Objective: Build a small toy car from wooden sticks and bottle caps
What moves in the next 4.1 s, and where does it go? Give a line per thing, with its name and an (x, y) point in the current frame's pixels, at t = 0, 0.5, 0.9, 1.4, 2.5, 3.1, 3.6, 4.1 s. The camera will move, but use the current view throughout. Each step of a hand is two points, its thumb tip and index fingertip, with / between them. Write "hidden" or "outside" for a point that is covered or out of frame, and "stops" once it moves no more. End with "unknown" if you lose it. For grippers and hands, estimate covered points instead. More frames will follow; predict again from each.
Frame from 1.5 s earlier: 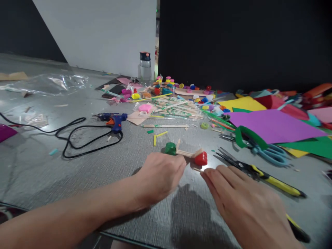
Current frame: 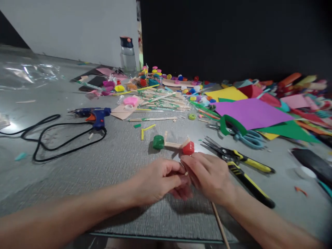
long wooden stick: (219, 223) (220, 217) (209, 199) (187, 165) (189, 159) (193, 153) (193, 149) (193, 149)
short wooden stick piece: (186, 174) (184, 179) (183, 183) (182, 182) (180, 182) (183, 170) (184, 165) (183, 165)
left hand: (191, 181)/(190, 190) (192, 177)/(185, 179) (194, 179)/(191, 183) (192, 175)/(189, 185) (191, 176)/(188, 184) (191, 178)/(189, 180) (190, 174)/(186, 182) (189, 172)/(185, 181)
right hand: (187, 164)/(183, 164) (210, 185)/(224, 197) (201, 165)/(209, 181) (193, 145)/(196, 155) (182, 166)/(183, 168) (181, 161)/(186, 171) (184, 159)/(185, 167) (183, 158)/(186, 168)

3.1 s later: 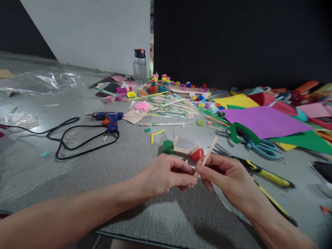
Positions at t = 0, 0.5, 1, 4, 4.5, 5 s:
yellow and black pliers: (253, 172) (253, 172) (253, 172) hidden hidden (237, 198)
long wooden stick: (206, 158) (206, 155) (206, 155) (215, 155) (216, 157) (210, 156)
short wooden stick piece: (195, 176) (195, 171) (195, 171) (200, 171) (200, 172) (196, 170)
left hand: (203, 185)/(201, 187) (202, 180)/(197, 188) (201, 179)/(196, 188) (206, 179)/(216, 176) (202, 179)/(213, 182) (200, 178)/(202, 198)

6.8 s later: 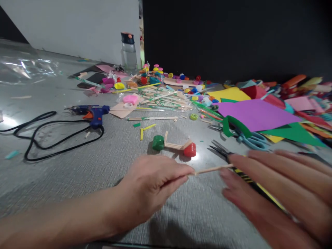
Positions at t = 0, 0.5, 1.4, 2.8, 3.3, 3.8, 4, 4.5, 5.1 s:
long wooden stick: (210, 169) (192, 168) (196, 175) (192, 177) (192, 179) (192, 179) (192, 179) (195, 172) (195, 177)
short wooden stick piece: hidden hidden (184, 162) (186, 176) (186, 177) (186, 178) (187, 176) (185, 176) (183, 177)
short wooden stick piece: hidden hidden (188, 161) (189, 179) hidden hidden hidden hidden hidden
left hand: (186, 178)/(194, 176) (185, 173)/(186, 179) (192, 169)/(192, 179) (196, 183)/(196, 192) (198, 185)/(196, 196) (197, 188)/(196, 197) (197, 187)/(199, 195) (192, 183)/(177, 200) (179, 175)/(172, 183)

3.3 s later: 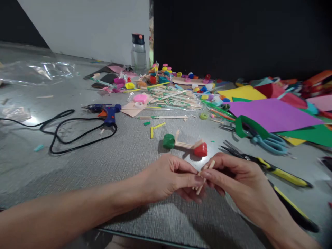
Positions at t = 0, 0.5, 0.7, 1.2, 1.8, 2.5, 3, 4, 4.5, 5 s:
long wooden stick: (205, 177) (205, 177) (206, 176) (208, 170) (208, 175) (205, 180) (203, 180) (210, 172) (209, 173) (210, 170)
short wooden stick piece: (199, 174) (198, 175) (199, 174) (196, 174) (193, 175) (200, 179) (198, 181) (203, 178) (203, 180) (201, 177)
left hand: (211, 183)/(209, 194) (210, 186)/(209, 195) (210, 185)/(212, 194) (205, 181)/(189, 197) (190, 173)/(183, 181) (218, 185)/(205, 203) (205, 192)/(207, 205) (209, 187)/(210, 200) (210, 187)/(216, 204) (205, 185)/(213, 197)
right hand: (199, 170)/(204, 182) (198, 171)/(205, 179) (199, 168)/(205, 178) (196, 171)/(201, 182) (200, 169)/(208, 185) (199, 175)/(201, 183) (198, 176)/(202, 187) (205, 169)/(211, 183) (203, 170)/(210, 186) (199, 171)/(209, 185)

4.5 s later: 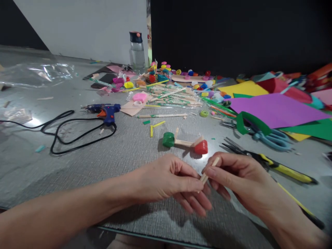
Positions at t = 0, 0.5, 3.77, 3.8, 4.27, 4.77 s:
yellow and black pliers: (270, 168) (270, 168) (244, 197) (244, 196) (241, 193) (277, 184)
long wooden stick: (209, 171) (210, 167) (207, 163) (207, 163) (206, 161) (211, 158)
short wooden stick piece: (202, 178) (201, 175) (200, 168) (200, 168) (199, 167) (202, 163)
left hand: (210, 185)/(216, 202) (205, 183)/(213, 195) (201, 175)/(206, 187) (201, 174)/(205, 187) (198, 174)/(200, 189) (205, 169)/(208, 182)
right hand: (203, 168)/(210, 184) (198, 169)/(209, 182) (254, 206)/(231, 179) (254, 205)/(230, 178) (226, 190)/(220, 173) (260, 186)/(257, 166)

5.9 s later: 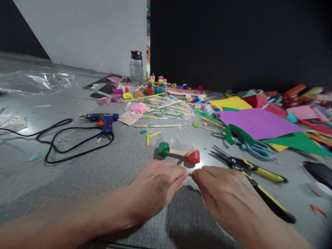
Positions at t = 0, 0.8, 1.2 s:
left hand: (187, 177)/(182, 187) (178, 176)/(178, 185) (186, 175)/(182, 182)
right hand: (207, 178)/(200, 192) (202, 182)/(194, 190) (200, 175)/(193, 182)

